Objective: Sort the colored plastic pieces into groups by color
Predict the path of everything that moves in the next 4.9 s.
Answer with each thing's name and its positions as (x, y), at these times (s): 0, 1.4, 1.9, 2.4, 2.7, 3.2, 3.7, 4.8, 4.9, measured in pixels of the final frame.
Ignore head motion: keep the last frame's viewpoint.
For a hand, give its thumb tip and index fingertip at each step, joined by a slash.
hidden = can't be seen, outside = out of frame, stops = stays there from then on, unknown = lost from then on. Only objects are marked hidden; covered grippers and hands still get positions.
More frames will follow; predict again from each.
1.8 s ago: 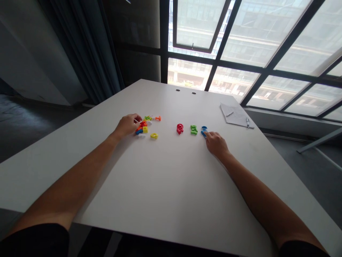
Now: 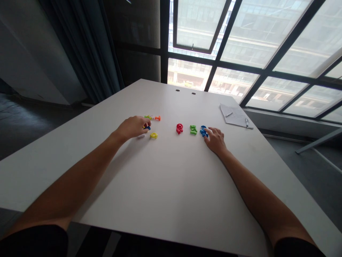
blue plastic piece: (148, 128) (203, 138) stops
yellow plastic piece: (154, 136) (154, 136) (154, 136) (161, 138) (175, 148) (186, 147) (210, 131) (213, 131) (213, 131)
left hand: (147, 131)/(149, 127) (171, 145)/(174, 138) (147, 127)/(151, 126) (161, 140)/(161, 137) (174, 150)/(176, 142) (175, 153)/(179, 144) (175, 153)/(179, 144) (150, 131)/(148, 125) (152, 132)/(151, 128)
right hand: (206, 136)/(204, 130) (205, 140)/(203, 139) (207, 138)/(206, 137) (201, 140)/(199, 140) (184, 152)/(182, 148) (189, 150)/(188, 148) (211, 132)/(210, 129) (217, 132)/(216, 127) (214, 132)/(212, 128)

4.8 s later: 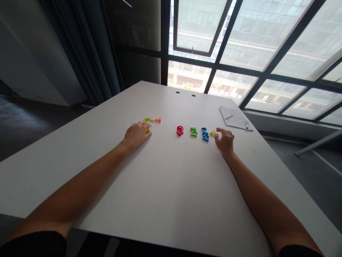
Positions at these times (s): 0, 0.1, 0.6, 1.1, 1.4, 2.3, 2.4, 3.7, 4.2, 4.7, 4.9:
yellow plastic piece: (148, 131) (150, 132) (180, 158) (206, 153) (216, 142) (215, 136) stops
left hand: (151, 133)/(148, 127) (153, 134)/(151, 130) (178, 159)/(183, 141) (177, 155)/(181, 153) (177, 155)/(181, 153) (163, 134)/(166, 133) (151, 122)/(152, 120) (148, 128)/(145, 124) (155, 129)/(155, 127) stops
right hand: (217, 134)/(216, 130) (214, 134)/(212, 130) (181, 159)/(176, 156) (207, 156)/(203, 150) (216, 142)/(215, 139) (216, 137)/(215, 129) stops

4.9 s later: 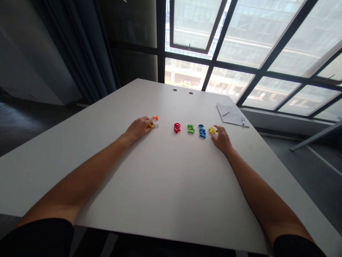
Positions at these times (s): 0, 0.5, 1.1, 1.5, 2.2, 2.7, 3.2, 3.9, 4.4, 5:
yellow plastic piece: (152, 126) (151, 126) (152, 126) (151, 124) (166, 126) (189, 154) (200, 148) (193, 154) (192, 156) (200, 149)
yellow plastic piece: hidden hidden hidden (149, 124) (164, 128) (185, 156) (200, 152) (183, 156) (189, 158) (199, 151)
left hand: (151, 127)/(152, 126) (149, 127)/(151, 127) (151, 126)/(152, 125) (149, 126)/(151, 125) (163, 129)/(165, 130) (185, 157)/(188, 156) (180, 155)/(183, 159) (181, 161)/(185, 152) (182, 169)/(190, 157) (181, 163)/(188, 154)
right hand: (213, 135)/(214, 126) (213, 135)/(213, 126) (213, 134)/(214, 126) (213, 135)/(214, 126) (211, 135)/(207, 134) (185, 159)/(188, 153) (199, 154)/(198, 146) (195, 159)/(191, 153) (189, 162)/(188, 154) (198, 152)/(193, 146)

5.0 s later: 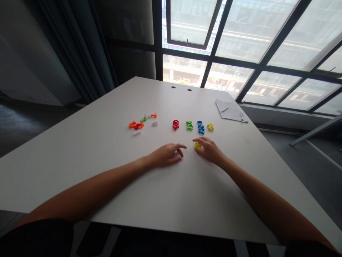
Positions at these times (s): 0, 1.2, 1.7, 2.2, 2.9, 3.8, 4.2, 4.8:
yellow plastic piece: (198, 145) (211, 131) stops
yellow plastic piece: (197, 147) (212, 134) stops
white plastic piece: (155, 124) (155, 124) (155, 124) (182, 149) (200, 141) stops
white plastic piece: (149, 116) (149, 116) (149, 116) (148, 117) (147, 117) (183, 141) (197, 140) (197, 142)
left hand: (180, 159)/(187, 150) (170, 142)/(173, 141) (154, 129)/(159, 124) (177, 152)/(182, 149) (146, 119)/(145, 113) (184, 142)/(183, 139) (195, 138)/(196, 135) (149, 131)/(152, 129)
right hand: (196, 148)/(192, 142) (215, 134)/(213, 128) (197, 144)/(193, 140) (187, 155)/(184, 148) (204, 141)/(200, 139) (204, 142)/(204, 130) (205, 143)/(201, 134) (202, 144)/(198, 142)

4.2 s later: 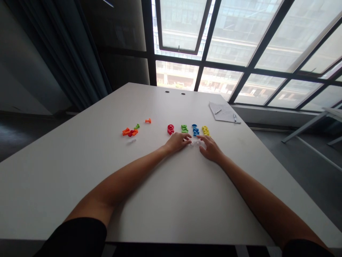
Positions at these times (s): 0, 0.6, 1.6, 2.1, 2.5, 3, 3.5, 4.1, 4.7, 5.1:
white plastic piece: (192, 143) (193, 146) (192, 146) (192, 146) (195, 148) hidden hidden (198, 149) stops
white plastic piece: (131, 141) hidden (180, 155) hidden hidden hidden hidden hidden hidden hidden
red plastic piece: (131, 133) (131, 133) (131, 133) (132, 133) (133, 133) (156, 143) (167, 151) (171, 153) (171, 153) (168, 150)
orange plastic piece: (135, 132) (135, 132) (135, 132) (136, 132) (137, 133) (161, 146) (169, 155) (170, 167) (170, 167) (171, 157)
orange plastic piece: (125, 133) (125, 133) (125, 133) (135, 137) (143, 140) (153, 145) (163, 155) (164, 153) (170, 149) (170, 147)
orange plastic piece: (128, 131) (128, 131) (128, 131) (138, 134) (146, 137) (156, 140) (167, 150) (174, 149) (174, 151) (173, 153)
left hand: (191, 142)/(192, 139) (144, 138)/(147, 135) (174, 163)/(180, 148) (143, 133)/(142, 124) (139, 135)/(137, 126) (161, 148)/(162, 138) (168, 154)/(173, 148) (165, 150)/(171, 146) (167, 149)/(170, 144) (170, 153)/(169, 151)
right hand: (201, 146)/(196, 137) (198, 147)/(194, 145) (187, 156)/(182, 153) (194, 150)/(191, 148) (196, 149)/(192, 145) (196, 149)/(192, 143) (189, 155)/(185, 151) (174, 171)/(169, 154) (179, 162)/(174, 146) (182, 161)/(175, 147)

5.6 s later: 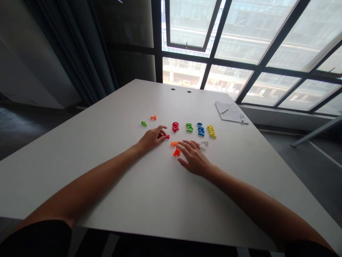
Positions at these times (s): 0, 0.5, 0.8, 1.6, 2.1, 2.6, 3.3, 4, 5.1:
red plastic piece: (167, 136) (171, 131) stops
orange plastic piece: (178, 150) (179, 149) (180, 149) (183, 146) (183, 145) (181, 149) (182, 145) (184, 143) (183, 146)
orange plastic piece: (153, 118) (153, 118) (153, 118) (153, 118) (153, 118) (153, 118) (153, 118) (153, 118) (169, 141)
left hand: (166, 137)/(167, 129) (166, 130)/(167, 119) (169, 134)/(172, 126) (177, 148)/(179, 141) (177, 149)/(181, 147) (177, 151)/(175, 147) (177, 147)/(177, 144) (177, 147)/(178, 146) (172, 151)/(172, 140)
right hand: (179, 159)/(174, 147) (179, 157)/(172, 148) (182, 154)/(178, 147) (186, 149)/(184, 149) (186, 149)/(184, 148) (182, 150)/(179, 146) (184, 147)/(185, 149) (186, 146)/(185, 145) (189, 148)/(184, 139)

